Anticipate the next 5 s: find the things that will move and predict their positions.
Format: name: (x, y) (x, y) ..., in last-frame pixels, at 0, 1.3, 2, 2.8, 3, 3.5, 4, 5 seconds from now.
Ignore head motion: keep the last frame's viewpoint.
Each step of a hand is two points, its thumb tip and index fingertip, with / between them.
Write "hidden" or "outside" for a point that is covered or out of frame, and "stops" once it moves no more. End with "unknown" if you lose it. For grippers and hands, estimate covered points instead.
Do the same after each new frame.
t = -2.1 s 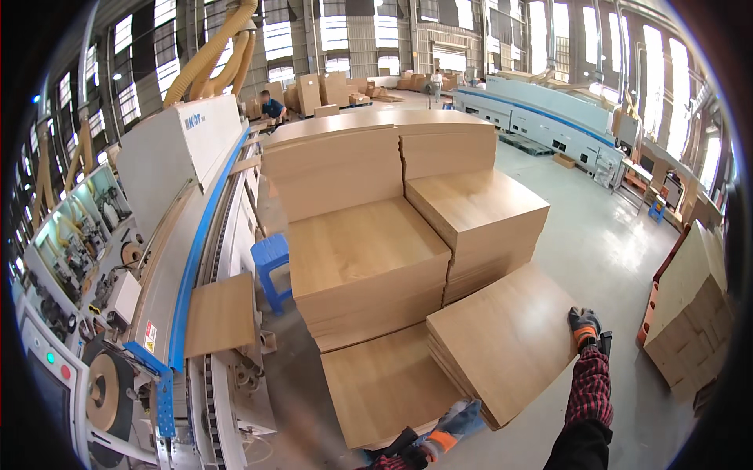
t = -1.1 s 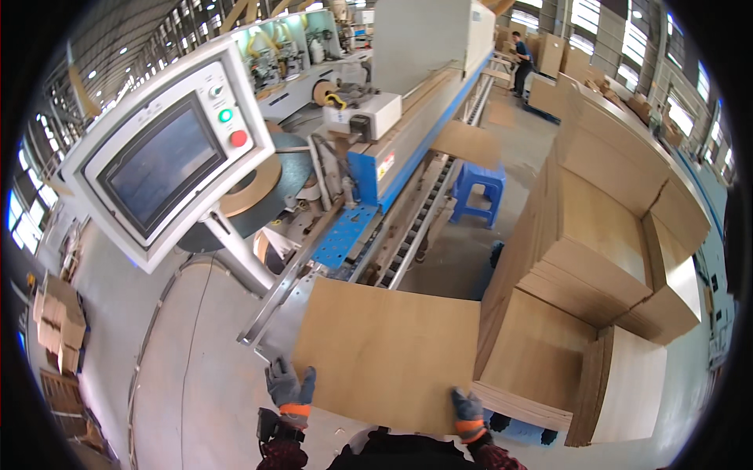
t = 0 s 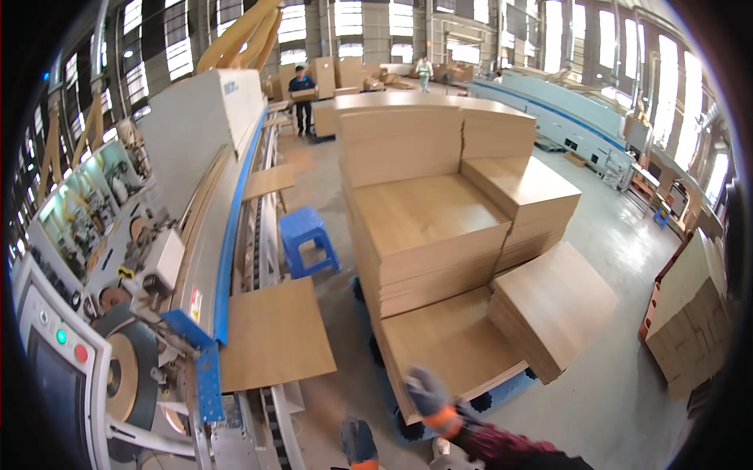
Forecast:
light wood panel: (558, 300) (386, 411) (278, 415) (272, 141) stops
light wood panel: hidden (557, 299) (557, 299) (557, 299) (546, 308) (545, 313) (377, 438) (270, 369)
left hand: (365, 421)/(360, 421) outside (299, 462)/(273, 455) (415, 407)/(410, 401) (497, 383)/(489, 383) (507, 350)/(501, 357) outside (297, 419)/(280, 414)
right hand: (410, 381)/(414, 369) (476, 415)/(471, 416) (347, 430)/(356, 429) (527, 344)/(539, 332) (588, 296)/(603, 291) (592, 318)/(600, 324) (476, 410)/(467, 410) (330, 361)/(334, 366)

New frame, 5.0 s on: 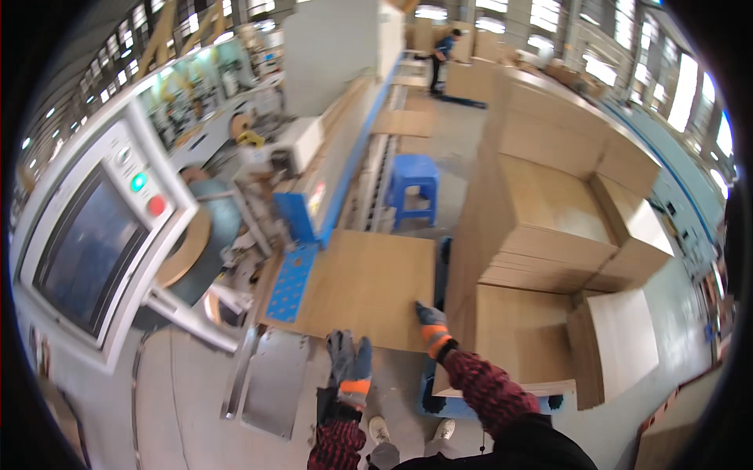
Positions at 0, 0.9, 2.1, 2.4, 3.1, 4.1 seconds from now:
light wood panel: (362, 288) (421, 129) stops
light wood panel: (621, 341) (600, 339) (368, 360) (353, 335) (467, 108) (467, 108)
light wood panel: hidden hidden (619, 339) (619, 339) (619, 339) (578, 345)
left hand: (369, 346)/(351, 336) (578, 392)/(568, 392) (340, 438)/(310, 425) (347, 400)/(317, 384) (406, 337)/(399, 338) (519, 362)/(510, 362)
right hand: (416, 302)/(415, 309) (645, 342)/(651, 349) (398, 411)/(392, 414) (397, 374)/(404, 381) (562, 347)/(573, 340) (611, 375)/(609, 391)

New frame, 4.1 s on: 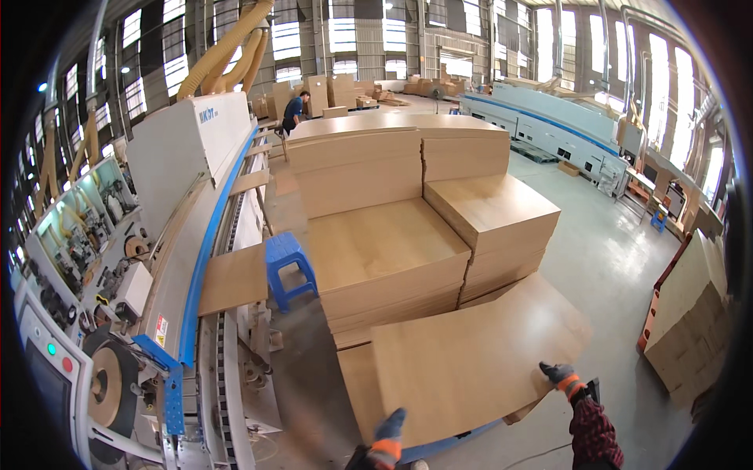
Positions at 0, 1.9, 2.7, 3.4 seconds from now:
light wood panel: (465, 370) (221, 189) stops
light wood panel: hidden (518, 342) (495, 359) (386, 402)
left hand: (403, 411)/(400, 411) (336, 437)/(335, 439) (452, 395)/(454, 390) (336, 434)/(334, 429)
right hand: (540, 366)/(550, 380) (437, 419)/(443, 414) (518, 404)/(497, 399) (444, 428)/(456, 418)

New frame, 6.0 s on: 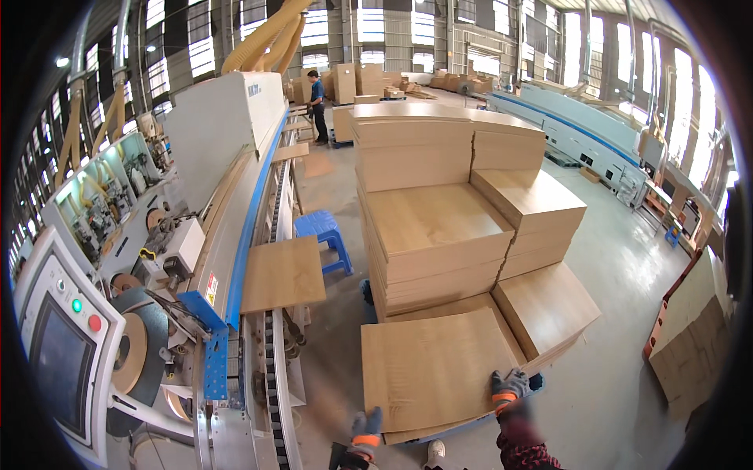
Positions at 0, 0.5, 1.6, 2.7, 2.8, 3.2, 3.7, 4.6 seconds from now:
light wood panel: (438, 370) (337, 426) (270, 359) (278, 251) stops
light wood panel: hidden (449, 363) (449, 363) (358, 412) (349, 413) (273, 419) (272, 386) (292, 180)
light wood panel: hidden hidden hidden (450, 366) (450, 366) (450, 366) (450, 366) (432, 373)
left hand: (379, 410)/(374, 416) outside (282, 390)/(266, 384) (273, 453)/(258, 455) (270, 457)/(254, 458) outside/(286, 468) (293, 420)/(271, 418) (396, 416)/(386, 414)
right hand: (498, 372)/(519, 371) (401, 432)/(411, 435) (341, 371)/(353, 370) (434, 412)/(438, 424) (424, 416)/(432, 427) (347, 441)/(348, 445) (336, 397)/(351, 402) (470, 364)/(481, 354)

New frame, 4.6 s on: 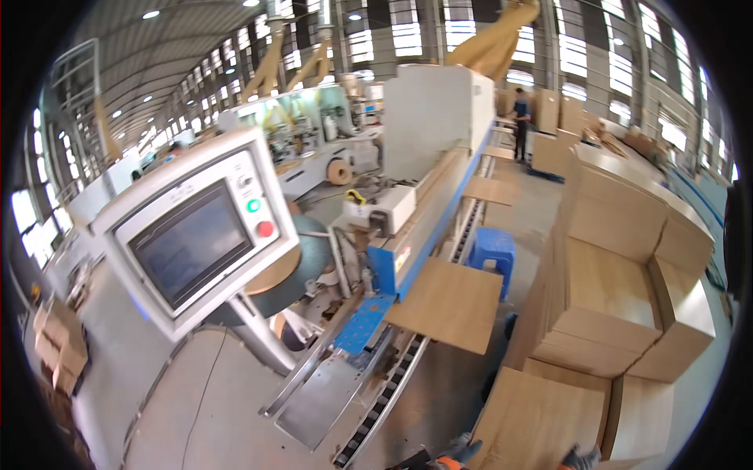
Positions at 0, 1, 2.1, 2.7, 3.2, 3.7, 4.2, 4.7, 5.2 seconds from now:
light wood panel: (539, 425) (392, 421) (477, 331) (580, 204) stops
light wood panel: hidden (542, 426) (542, 426) (537, 429) (482, 422) (428, 388) (437, 361) (526, 240) (526, 240)
light wood panel: hidden hidden hidden hidden (543, 432) (543, 432) (543, 432) (543, 432) (527, 431)
left hand: (480, 446)/(471, 440) (378, 454)/(356, 437) (419, 363)/(404, 351) (469, 429)/(465, 417) (383, 419)/(373, 404) (369, 433)/(354, 418) (397, 394)/(378, 379) (425, 372)/(410, 359) (461, 433)/(448, 428)
right hand: (563, 435)/(575, 432) (453, 460)/(448, 456) (471, 373)/(477, 377) (564, 459)/(575, 467) (504, 458)/(496, 469) (427, 431)/(424, 434) (450, 391)/(451, 400) (516, 402)/(531, 404) (553, 464)/outside

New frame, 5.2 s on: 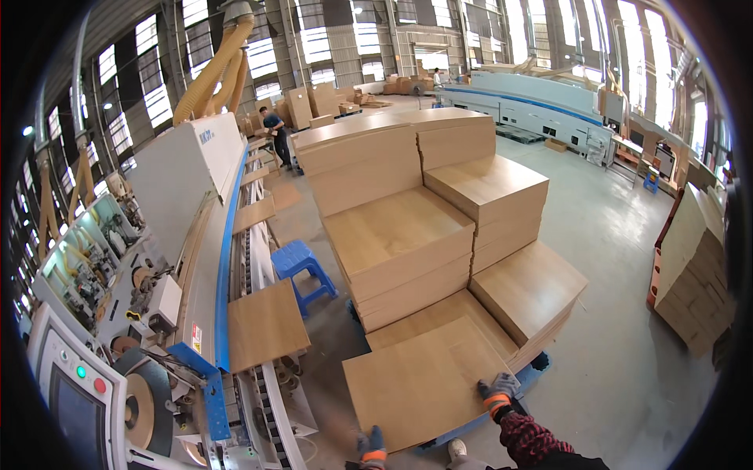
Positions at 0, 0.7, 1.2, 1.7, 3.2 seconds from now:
light wood panel: (424, 385) (297, 437) (274, 426) (272, 401) (242, 292)
light wood panel: hidden (433, 381) (433, 381) (433, 381) (300, 466)
left hand: (374, 428)/(364, 431) outside (303, 469)/(280, 466) (285, 434)/(266, 431) outside
right hand: (482, 382)/(502, 376) (366, 458)/(373, 462) (334, 433)/(352, 434) (317, 396)/(329, 398) (379, 449)/(387, 452)

